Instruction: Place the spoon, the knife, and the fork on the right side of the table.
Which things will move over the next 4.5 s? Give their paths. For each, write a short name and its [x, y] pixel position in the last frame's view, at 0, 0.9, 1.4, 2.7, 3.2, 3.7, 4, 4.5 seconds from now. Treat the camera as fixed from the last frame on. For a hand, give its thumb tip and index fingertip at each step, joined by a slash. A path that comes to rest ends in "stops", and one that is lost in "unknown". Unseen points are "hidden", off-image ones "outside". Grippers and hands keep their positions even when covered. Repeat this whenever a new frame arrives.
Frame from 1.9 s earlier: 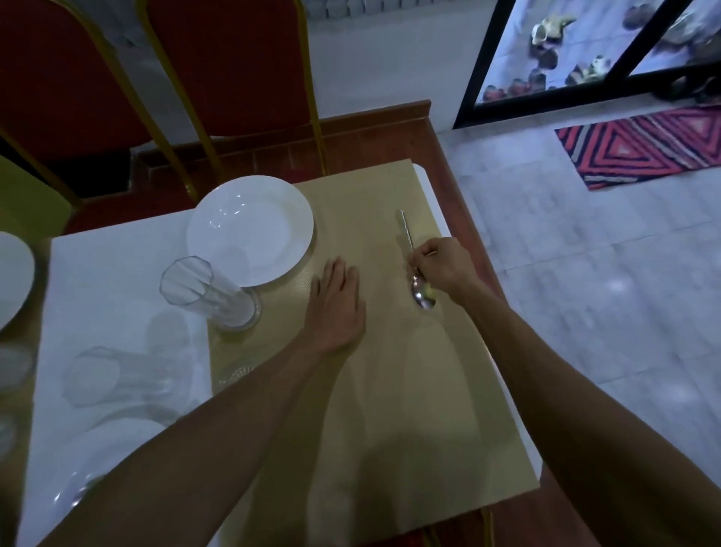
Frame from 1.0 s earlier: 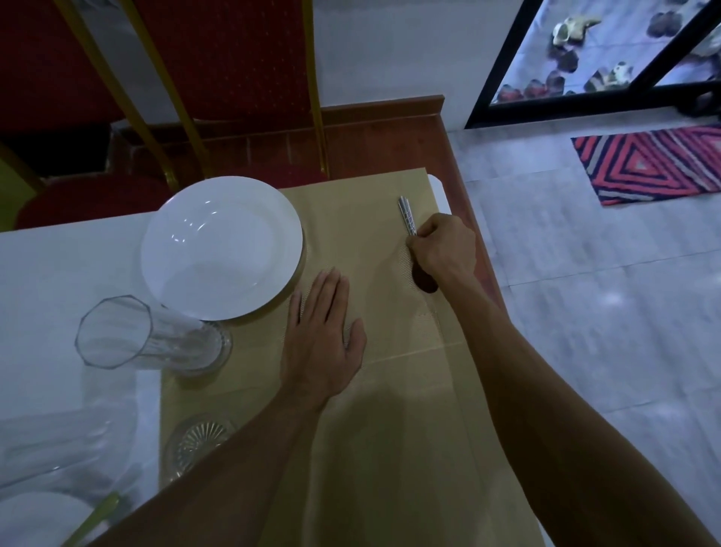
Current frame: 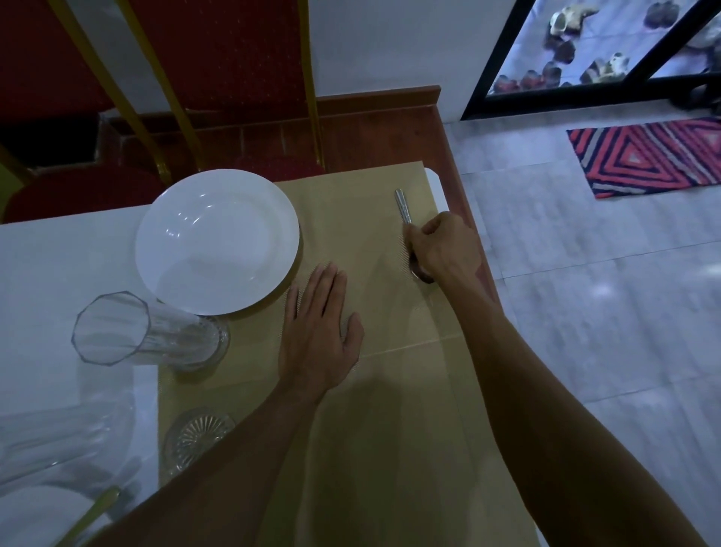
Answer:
table knife: hidden outside outside outside outside [228, 525] [323, 440] [351, 325]
left hand: [352, 315]/[338, 274] outside/[225, 522] outside outside outside [247, 512]/[230, 534] [331, 446]/[333, 447] [332, 340]/[326, 364]
right hand: [409, 221]/[421, 237] [221, 527]/[222, 534] outside outside outside [241, 462]/[254, 474] [327, 382]/[341, 397] [349, 302]/[346, 314]

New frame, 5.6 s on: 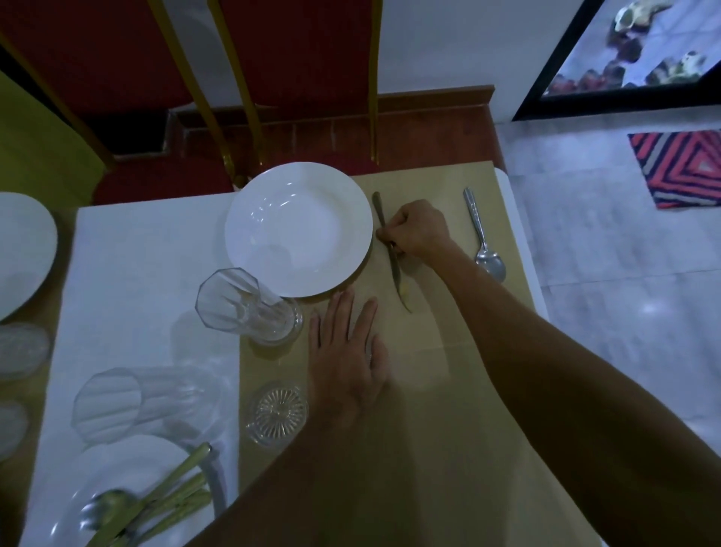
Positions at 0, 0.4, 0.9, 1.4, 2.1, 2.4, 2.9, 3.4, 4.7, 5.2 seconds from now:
metal fork: hidden hidden [149, 534] [149, 534] [149, 534] [149, 534] outside outside [407, 416] [443, 346]
left hand: [373, 338]/[368, 300] [374, 337]/[367, 299] [374, 338]/[367, 300] [371, 342]/[369, 307] [140, 544]/[173, 519] outside outside outside [409, 424]/[407, 433] [402, 360]/[406, 353]
right hand: [382, 233]/[391, 239] [372, 233]/[385, 243] [375, 233]/[388, 239] [412, 307]/[410, 308] [238, 531]/[239, 535] outside/[193, 546] outside/[153, 536] outside [436, 451]/[428, 435] [439, 370]/[447, 380]

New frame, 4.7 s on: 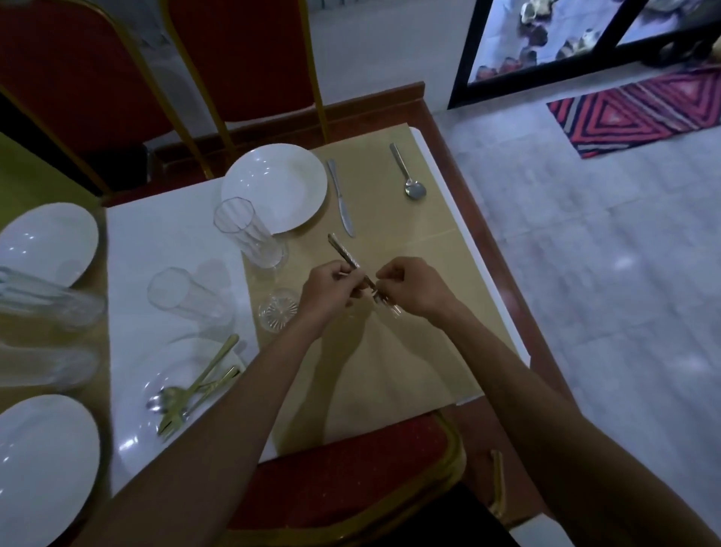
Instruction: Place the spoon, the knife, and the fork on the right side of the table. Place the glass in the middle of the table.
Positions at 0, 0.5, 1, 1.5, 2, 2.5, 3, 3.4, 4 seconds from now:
metal fork: [364, 274] [386, 241] [375, 213] [373, 191] [372, 187] stops
left hand: [363, 271]/[364, 279] [360, 254]/[363, 251] [348, 258]/[330, 242] [350, 257]/[329, 241] [350, 257]/[329, 241] [350, 255]/[330, 242] [349, 261]/[330, 236] [328, 300]/[318, 280] [172, 332]/[157, 306]
right hand: [382, 284]/[377, 280] [385, 254]/[391, 259] [378, 222]/[377, 218] [377, 193]/[378, 188] [381, 191]/[381, 191] [382, 186]/[381, 191] [380, 251]/[379, 249] [357, 274]/[355, 272] [204, 318]/[199, 281]

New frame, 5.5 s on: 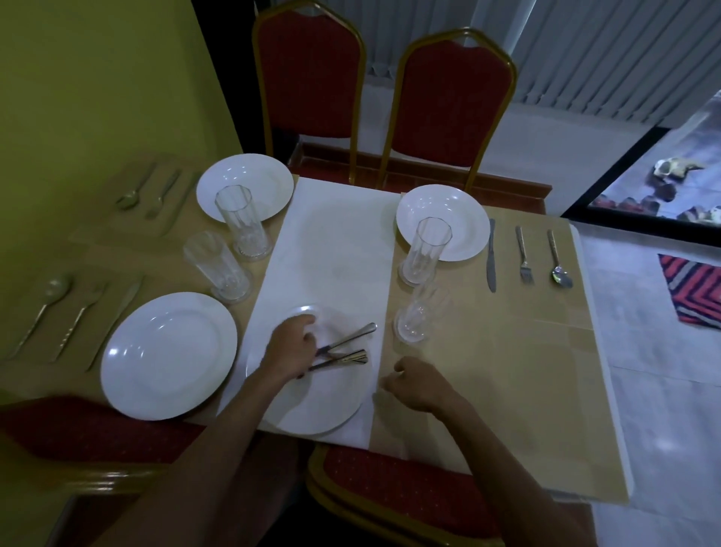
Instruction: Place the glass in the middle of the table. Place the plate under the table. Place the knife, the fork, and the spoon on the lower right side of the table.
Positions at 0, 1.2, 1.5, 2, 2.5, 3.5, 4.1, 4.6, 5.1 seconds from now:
white plate: [310, 370] [428, 412] [443, 412] stops
table knife: [336, 344] [336, 344] [336, 344] [336, 344] [459, 385] [553, 399] [520, 401] [512, 399] [511, 392]
metal spoon: [327, 355] [327, 355] [327, 355] [327, 355] [327, 355] [327, 355] [327, 355] [327, 355] [437, 389]
left hand: [309, 336]/[314, 320] [381, 382]/[383, 367] [404, 389]/[408, 371] [408, 402]/[414, 383] [450, 406]/[457, 406] [513, 407]/[517, 393] [515, 422]/[510, 383] [516, 423]/[511, 381] [452, 388]/[448, 364]
right hand: [386, 378]/[396, 373] [491, 463]/[497, 461] [500, 467]/[507, 466] [526, 402]/[522, 408] [482, 392]/[467, 386] [553, 411]/[553, 422] [531, 411]/[530, 409] [525, 403]/[526, 414] [489, 396]/[484, 391]

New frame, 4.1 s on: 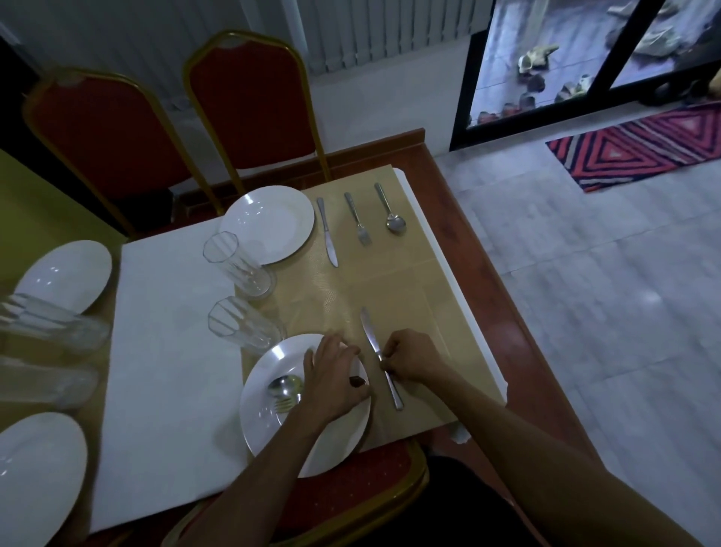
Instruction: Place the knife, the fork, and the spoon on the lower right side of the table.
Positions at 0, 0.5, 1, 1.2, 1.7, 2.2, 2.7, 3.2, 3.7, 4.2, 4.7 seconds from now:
metal fork: [304, 400] [304, 400] [304, 400] [316, 393] [333, 389] [393, 352] [403, 360] stops
metal spoon: [312, 385] [312, 385] [315, 383] [307, 389] [309, 388] [311, 388] [314, 388] [313, 390] [316, 388] [313, 383] [421, 338]
left hand: [367, 385]/[358, 349] [366, 386]/[356, 347] [287, 386]/[281, 364] [275, 394]/[270, 379] [310, 383]/[308, 365] [362, 377]/[371, 370] [341, 386]/[350, 378] [341, 393]/[351, 387] [317, 381]/[325, 372] [294, 394]/[305, 384] [361, 381]/[373, 376]
right hand: [386, 366]/[387, 363] [381, 360]/[387, 369] [335, 373]/[336, 369] [338, 379]/[334, 376] [351, 388]/[353, 379] [395, 368]/[398, 364] [404, 371]/[409, 368] [402, 374]/[411, 371] [363, 359]/[369, 362] [338, 388]/[341, 388] [436, 356]/[433, 361]

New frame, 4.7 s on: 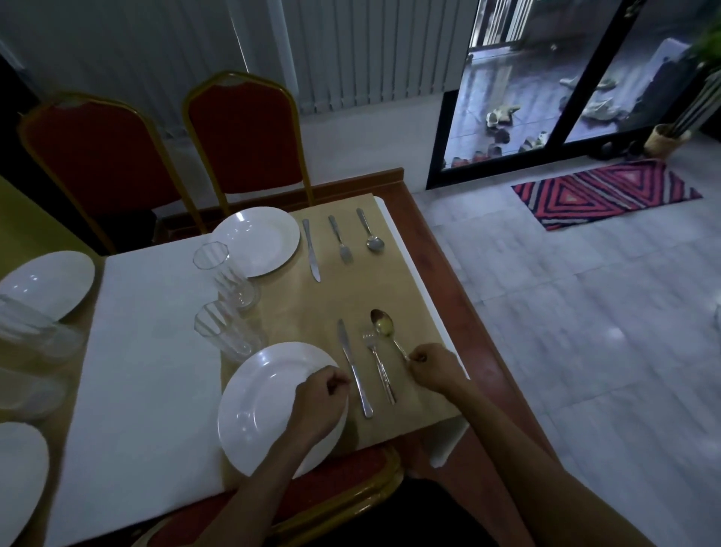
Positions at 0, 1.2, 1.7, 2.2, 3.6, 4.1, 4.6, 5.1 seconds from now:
metal spoon: [399, 347] [415, 345] [415, 345] [416, 346] [411, 341] stops
left hand: [341, 383]/[352, 379] [383, 371]/[376, 367] [386, 368]/[383, 367] [383, 367]/[383, 379] [297, 368]/[304, 368] [290, 379]/[297, 381] [291, 382]/[299, 383] [294, 385]/[302, 387]
right hand: [412, 362]/[409, 368] [421, 365]/[429, 368] [421, 364]/[428, 367] [419, 365]/[426, 365] [388, 368]/[392, 367] [386, 371]/[394, 369] [386, 365]/[390, 377] [381, 370]/[388, 384]

